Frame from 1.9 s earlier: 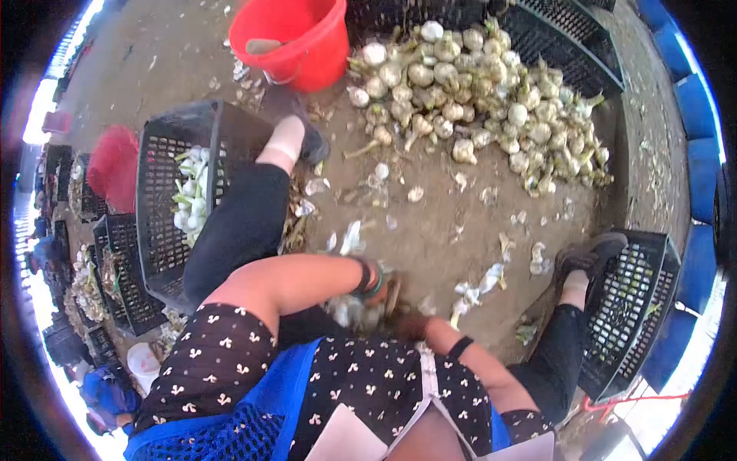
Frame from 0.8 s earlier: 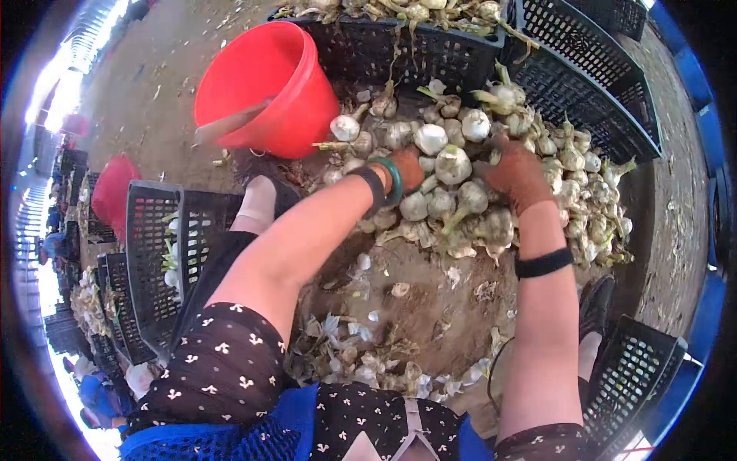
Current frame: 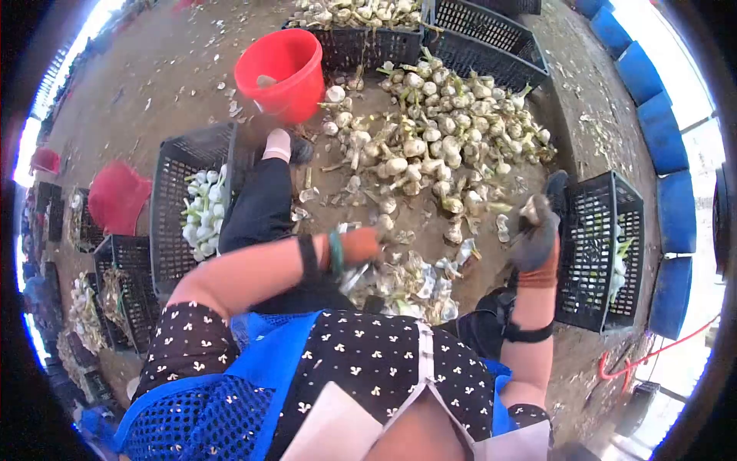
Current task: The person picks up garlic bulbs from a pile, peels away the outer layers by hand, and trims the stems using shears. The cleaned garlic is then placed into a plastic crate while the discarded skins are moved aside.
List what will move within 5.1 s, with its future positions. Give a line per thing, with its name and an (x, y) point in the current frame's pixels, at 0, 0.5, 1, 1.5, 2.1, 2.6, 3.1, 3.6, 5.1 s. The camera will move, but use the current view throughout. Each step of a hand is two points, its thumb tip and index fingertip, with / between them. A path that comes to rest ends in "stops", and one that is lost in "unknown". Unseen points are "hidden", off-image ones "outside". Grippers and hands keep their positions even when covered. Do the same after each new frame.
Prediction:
small metal knife: hidden (233, 363) (391, 329) (433, 226) (420, 198) (439, 208) hidden hidden (356, 193)
garlic bulb with stem: (533, 212) (601, 347) (516, 293) (492, 204) (453, 191) (492, 182) (481, 175) (484, 195) (302, 131)
left hand: (386, 266)/(398, 251) (251, 365)/(266, 313) (416, 300)/(453, 269) (468, 208)/(472, 199) (441, 177)/(440, 160) (471, 168)/(472, 172) (463, 179)/(458, 166) (433, 168)/(432, 161) (325, 151)/(346, 149)
right hand: (539, 196)/(540, 206) (607, 354)/(610, 334) (528, 306)/(527, 272) (483, 219)/(508, 186) (451, 203)/(462, 173) (480, 201)/(509, 157) (499, 160)/(474, 156) (507, 176)/(480, 173) (459, 219)/(460, 208)

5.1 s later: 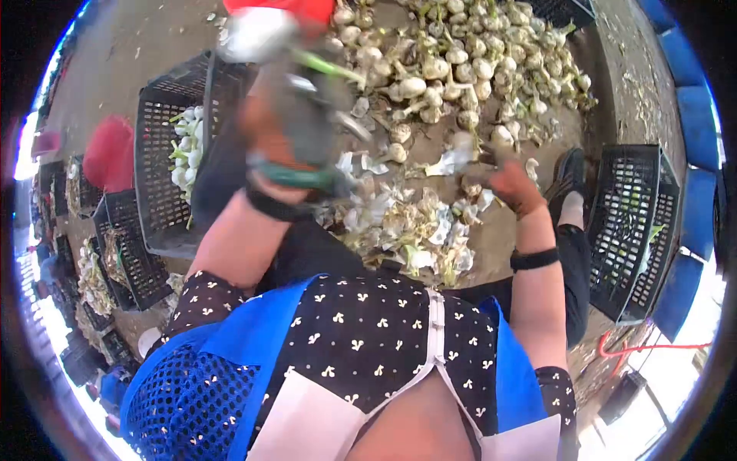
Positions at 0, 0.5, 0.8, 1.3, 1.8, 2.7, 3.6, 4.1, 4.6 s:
small metal knife: (343, 121) (405, 124) (442, 149) (466, 150) (459, 116) hidden hidden hidden (368, 92)
garlic bulb with stem: hidden (475, 133) (498, 131) (504, 147) (498, 148) (538, 171) (488, 175) (396, 79) hidden
left hand: (292, 62)/(327, 56) (406, 112)/(415, 94) (451, 138)/(460, 120) (467, 146)/(476, 140) (481, 142)/(485, 122) (475, 126)/(481, 137) (455, 118)/(463, 90) (409, 121)/(421, 110) (367, 65)/(380, 49)
right hand: (486, 159)/(488, 146) (469, 139)/(473, 134) (495, 143)/(504, 122) (492, 163)/(506, 127) (491, 161)/(499, 116) (536, 133)/(514, 148) (485, 203)/(483, 137) (536, 128)/(520, 121) (471, 144)/(479, 137)

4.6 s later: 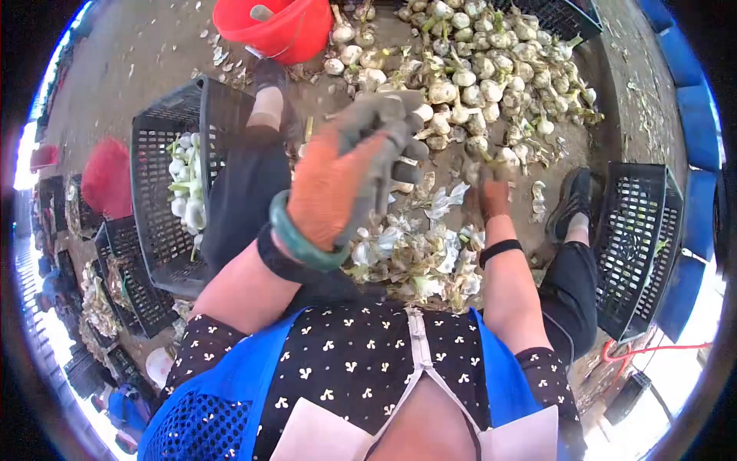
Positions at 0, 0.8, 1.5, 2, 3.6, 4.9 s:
small metal knife: (386, 161) hidden hidden hidden (404, 161) (442, 170)
garlic bulb with stem: (502, 161) (507, 210) (506, 231) (521, 192) (687, 275) hidden
left hand: (384, 132)/(397, 103) (488, 208)/(484, 192) (490, 226)/(499, 196) (500, 229)/(509, 214) (415, 181)/(424, 148) (459, 185)/(457, 164)
right hand: (480, 172)/(487, 164) (491, 219)/(520, 179) (500, 242)/(500, 191) (546, 187)/(524, 179) (535, 120)/(535, 107) (468, 225)/(492, 171)

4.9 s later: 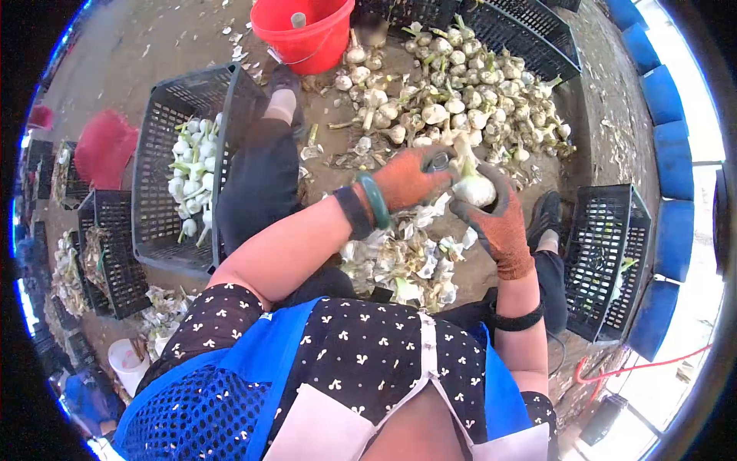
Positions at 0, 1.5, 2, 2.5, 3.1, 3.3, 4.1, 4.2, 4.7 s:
small metal knife: (438, 164) hidden hidden hidden (443, 190) (412, 174) (399, 152) (405, 156) hidden
garlic bulb with stem: (473, 189) (478, 192) (466, 195) (456, 168) (471, 184) (648, 191) hidden hidden hidden
garlic bulb with stem: hidden hidden hidden hidden hidden hidden (435, 137) (437, 155) (464, 187)
left hand: (451, 175)/(450, 162) (445, 191)/(459, 170) (458, 210)/(447, 176) (444, 193)/(440, 152) (453, 195)/(447, 171) (426, 182)/(424, 165) (403, 142)/(404, 136) (420, 150)/(419, 153) (449, 185)/(450, 179)
right hand: (457, 207)/(477, 167) (477, 195)/(470, 179) (481, 188)/(468, 184) (473, 195)/(479, 181) (501, 177)/(488, 166) (602, 167)/(590, 146) (424, 153)/(445, 124) (424, 173)/(445, 130) (464, 200)/(472, 168)

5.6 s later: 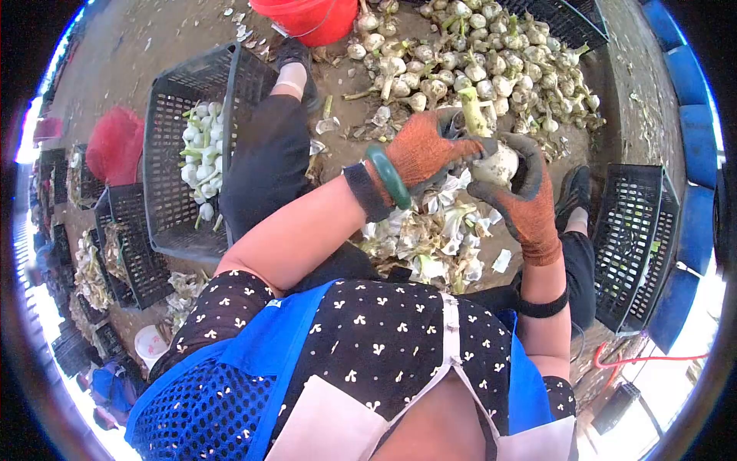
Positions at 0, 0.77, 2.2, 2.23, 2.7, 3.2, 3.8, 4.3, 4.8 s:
small metal knife: hidden hidden hidden hidden hidden (440, 177) (467, 165) (482, 176) (470, 151)
garlic bulb with stem: (493, 163) (506, 161) (489, 178) (484, 169) (485, 173) (690, 242) hidden hidden hidden
garlic bulb with stem: hidden hidden hidden hidden hidden (513, 145) (506, 153) (521, 197) (516, 171)
left hand: (485, 145)/(477, 129) (484, 161)/(489, 149) (474, 169)/(460, 146) (474, 178)/(464, 154) (474, 185)/(472, 163) (449, 189)/(455, 174) (470, 168)/(471, 157) (496, 186)/(496, 187) (485, 159)/(482, 137)
right hand: (482, 184)/(505, 137) (533, 152)/(510, 142) (502, 179)/(488, 173) (509, 173)/(492, 167) (476, 186)/(498, 151) (514, 152)/(520, 140) (500, 159)/(510, 139) (498, 217)/(533, 169) (493, 188)/(525, 148)

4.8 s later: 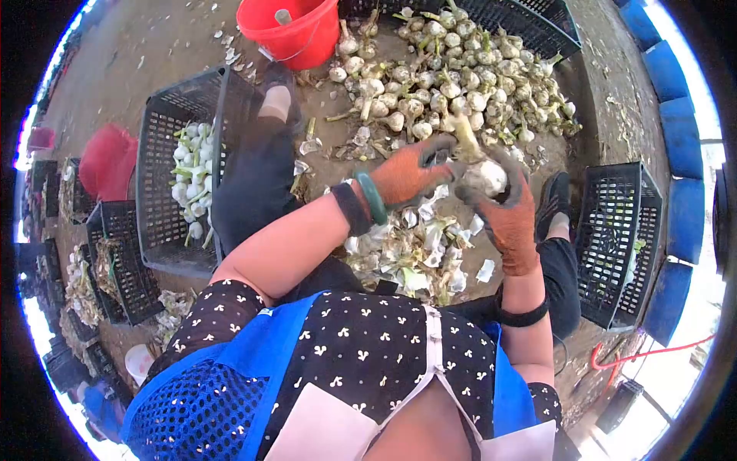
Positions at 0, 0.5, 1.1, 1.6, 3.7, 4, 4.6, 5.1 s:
small metal knife: (440, 161) (429, 169) (415, 178) hidden hidden hidden (371, 211) (383, 224)
garlic bulb with stem: (485, 176) (491, 188) (487, 198) (484, 201) hidden hidden hidden hidden
garlic bulb with stem: hidden hidden hidden hidden hidden hidden (395, 176) (409, 228)
left hand: (454, 167)/(452, 147) (467, 180)/(465, 168) (420, 124)/(432, 126) (451, 201)/(461, 182) (412, 270)/(412, 254) (386, 248)/(390, 235) (376, 212)/(375, 205) (391, 227)/(402, 216)
right hand: (463, 193)/(493, 154) (516, 165)/(475, 170) (513, 163)/(484, 171) (484, 195)/(469, 183) (291, 360)/(251, 343) (522, 159)/(511, 155) (391, 185)/(399, 165) (408, 246)/(411, 203)

